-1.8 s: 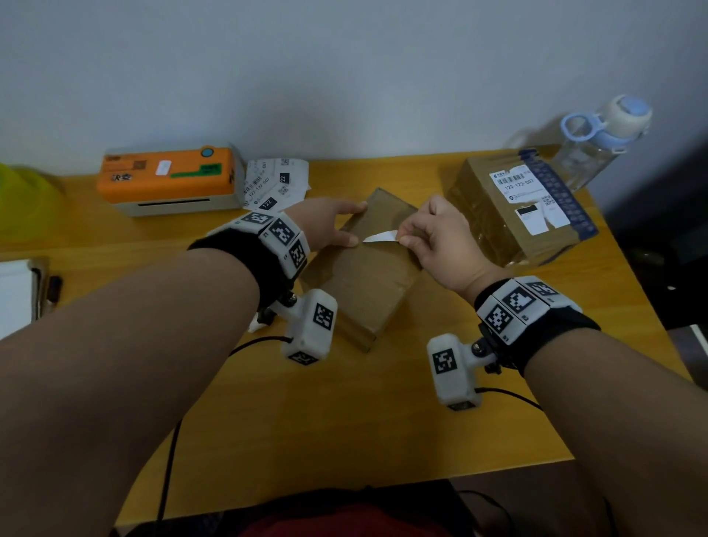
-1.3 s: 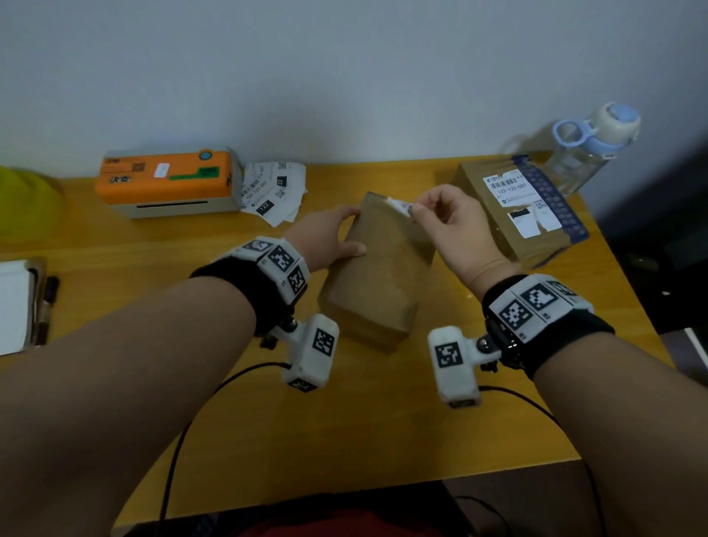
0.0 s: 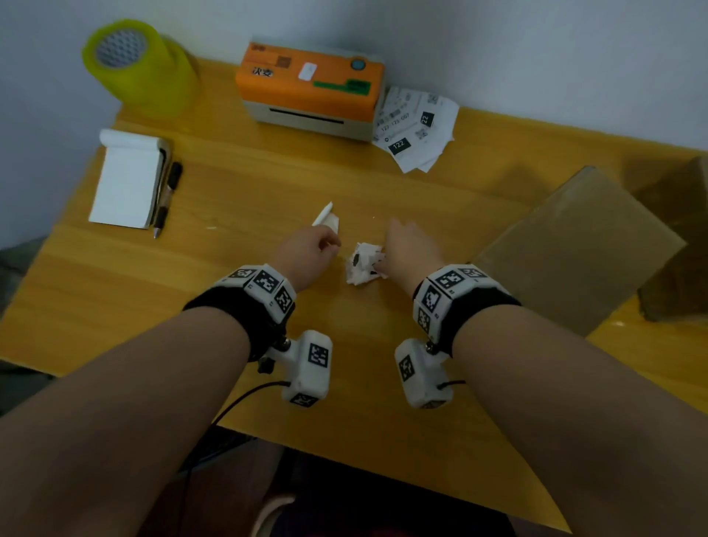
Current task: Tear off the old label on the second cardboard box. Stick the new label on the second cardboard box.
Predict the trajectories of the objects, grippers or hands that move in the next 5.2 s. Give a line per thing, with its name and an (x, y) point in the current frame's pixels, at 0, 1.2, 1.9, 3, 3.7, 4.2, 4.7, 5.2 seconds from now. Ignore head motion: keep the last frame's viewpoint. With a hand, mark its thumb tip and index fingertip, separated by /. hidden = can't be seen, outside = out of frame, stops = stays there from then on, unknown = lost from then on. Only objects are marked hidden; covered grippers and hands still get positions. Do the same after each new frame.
large white shipping label: (412, 136) (418, 137) (421, 153) (402, 162) (477, 81) (562, 142) (611, 169) (619, 166)
small white shipping label: hidden hidden hidden (387, 193) (418, 171) stops
left hand: (336, 241)/(341, 243) (421, 174)/(407, 152) (414, 181)/(410, 158) (376, 154)/(385, 148) outside/(449, 3) (573, 36)/(533, 64) (637, 50)/(609, 73) (621, 66)/(608, 96)
right hand: (381, 254)/(387, 240) (477, 108)/(473, 124) (474, 131)/(467, 133) (411, 150)/(426, 147) (484, 30)/(478, 23) (606, 12)/(581, 49) (620, 69)/(598, 106) (615, 71)/(610, 100)

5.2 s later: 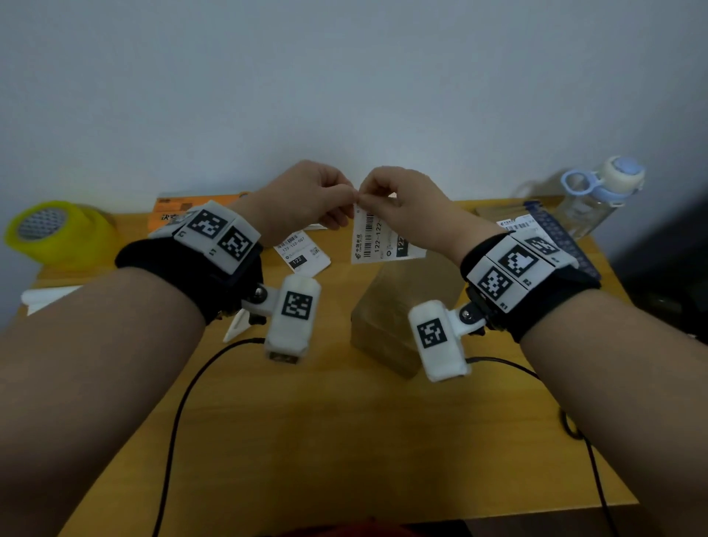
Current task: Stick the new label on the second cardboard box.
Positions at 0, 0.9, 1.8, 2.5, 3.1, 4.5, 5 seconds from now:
large white shipping label: (384, 236) (352, 222) (353, 218) (357, 221) (359, 207) (348, 185) (356, 198)
left hand: (357, 191)/(356, 206) (357, 178)/(362, 186) (355, 174)/(362, 183) (363, 183)/(363, 189) (357, 199)/(355, 204) (370, 196)/(372, 209) (363, 206)/(360, 224)
right hand: (356, 194)/(361, 206) (365, 184)/(362, 177) (367, 181)/(360, 174) (369, 186)/(364, 185) (375, 187)/(370, 196) (368, 204)/(369, 210) (373, 213)/(375, 221)

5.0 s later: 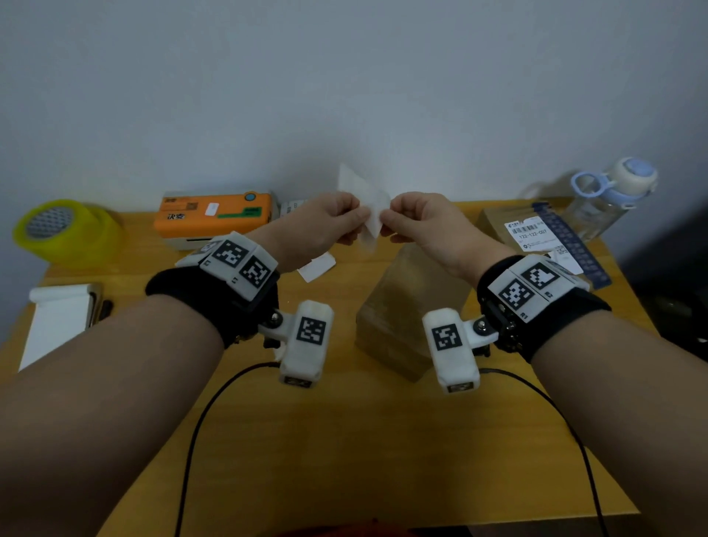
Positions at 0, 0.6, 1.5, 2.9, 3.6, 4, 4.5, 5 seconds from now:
large white shipping label: (363, 199) (364, 193) (367, 204) (361, 214) (376, 216) (378, 231) (377, 220) (377, 223)
left hand: (369, 207)/(367, 226) (380, 217)/(376, 228) (371, 218)/(367, 233) (365, 228)/(361, 238) (377, 217)/(373, 231) (365, 226)/(362, 240) (369, 227)/(364, 227) (370, 232)/(365, 229)
right hand: (379, 215)/(382, 222) (382, 211)/(382, 222) (380, 227)/(381, 231) (374, 236)/(372, 225) (386, 221)/(380, 227) (395, 225)/(395, 233) (396, 220)/(391, 223) (386, 235)/(393, 241)

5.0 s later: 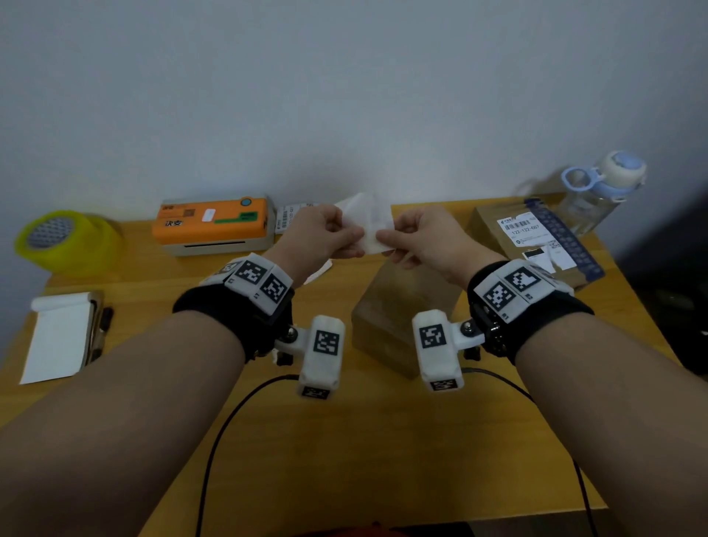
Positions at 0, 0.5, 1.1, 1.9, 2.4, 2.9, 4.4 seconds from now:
large white shipping label: (367, 221) (369, 242) (371, 240) (362, 231) (366, 229) (365, 224) (312, 219)
white backing paper strip: hidden hidden hidden (322, 231) (317, 234) (307, 231) (280, 216)
left hand: (361, 231)/(356, 229) (346, 237)/(338, 242) (348, 225)/(346, 236) (323, 225)/(323, 234) (314, 229)/(312, 235) (298, 221)/(303, 242) (294, 224)/(289, 226)
right hand: (377, 233)/(384, 238) (389, 247)/(387, 244) (377, 207)/(379, 221) (386, 203)/(386, 221) (400, 203)/(397, 223) (409, 200)/(406, 220) (425, 221)/(417, 231)

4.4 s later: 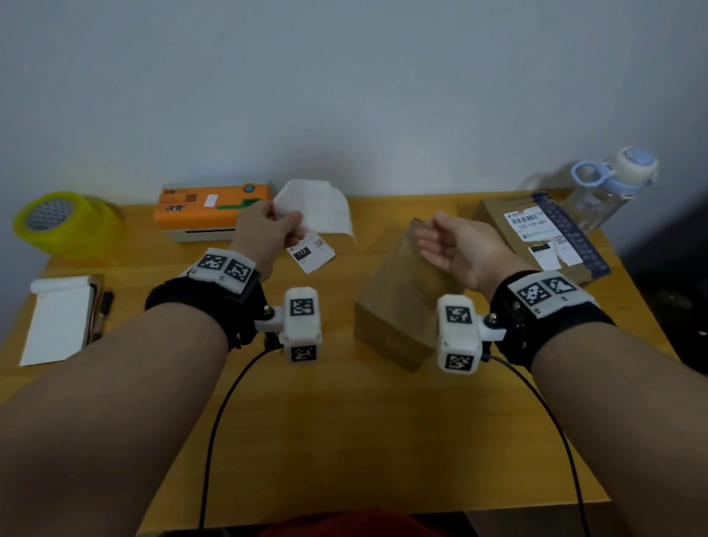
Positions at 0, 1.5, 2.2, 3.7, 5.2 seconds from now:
large white shipping label: (317, 207) (392, 204) (439, 189) (437, 182) (426, 250)
white backing paper strip: (285, 203) (314, 219) (271, 241) hidden hidden
left hand: (299, 211)/(294, 213) (305, 222)/(290, 234) (275, 256)/(270, 260) (388, 212)/(382, 195) (390, 252)/(383, 253)
right hand: (432, 212)/(424, 222) (405, 197)/(411, 203) (438, 187)/(442, 193) (464, 175)/(480, 166) (441, 248)/(451, 262)

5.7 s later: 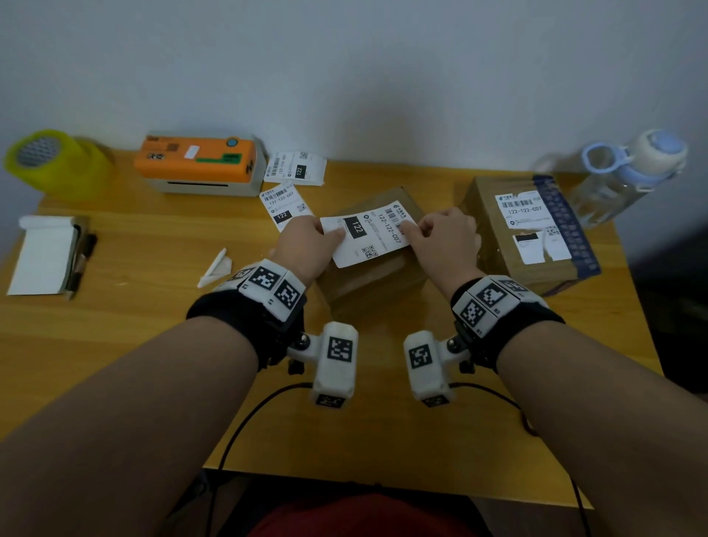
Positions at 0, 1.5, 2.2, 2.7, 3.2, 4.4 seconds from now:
left hand: (341, 226)/(337, 239) (339, 235)/(331, 249) (320, 240)/(306, 245) (309, 244)/(308, 242) (374, 230)/(370, 202) (372, 250)/(348, 213)
right hand: (404, 218)/(416, 238) (383, 252)/(391, 207) (361, 295)/(369, 215) (332, 308)/(320, 230) (383, 228)/(376, 197) (398, 234)/(398, 199)

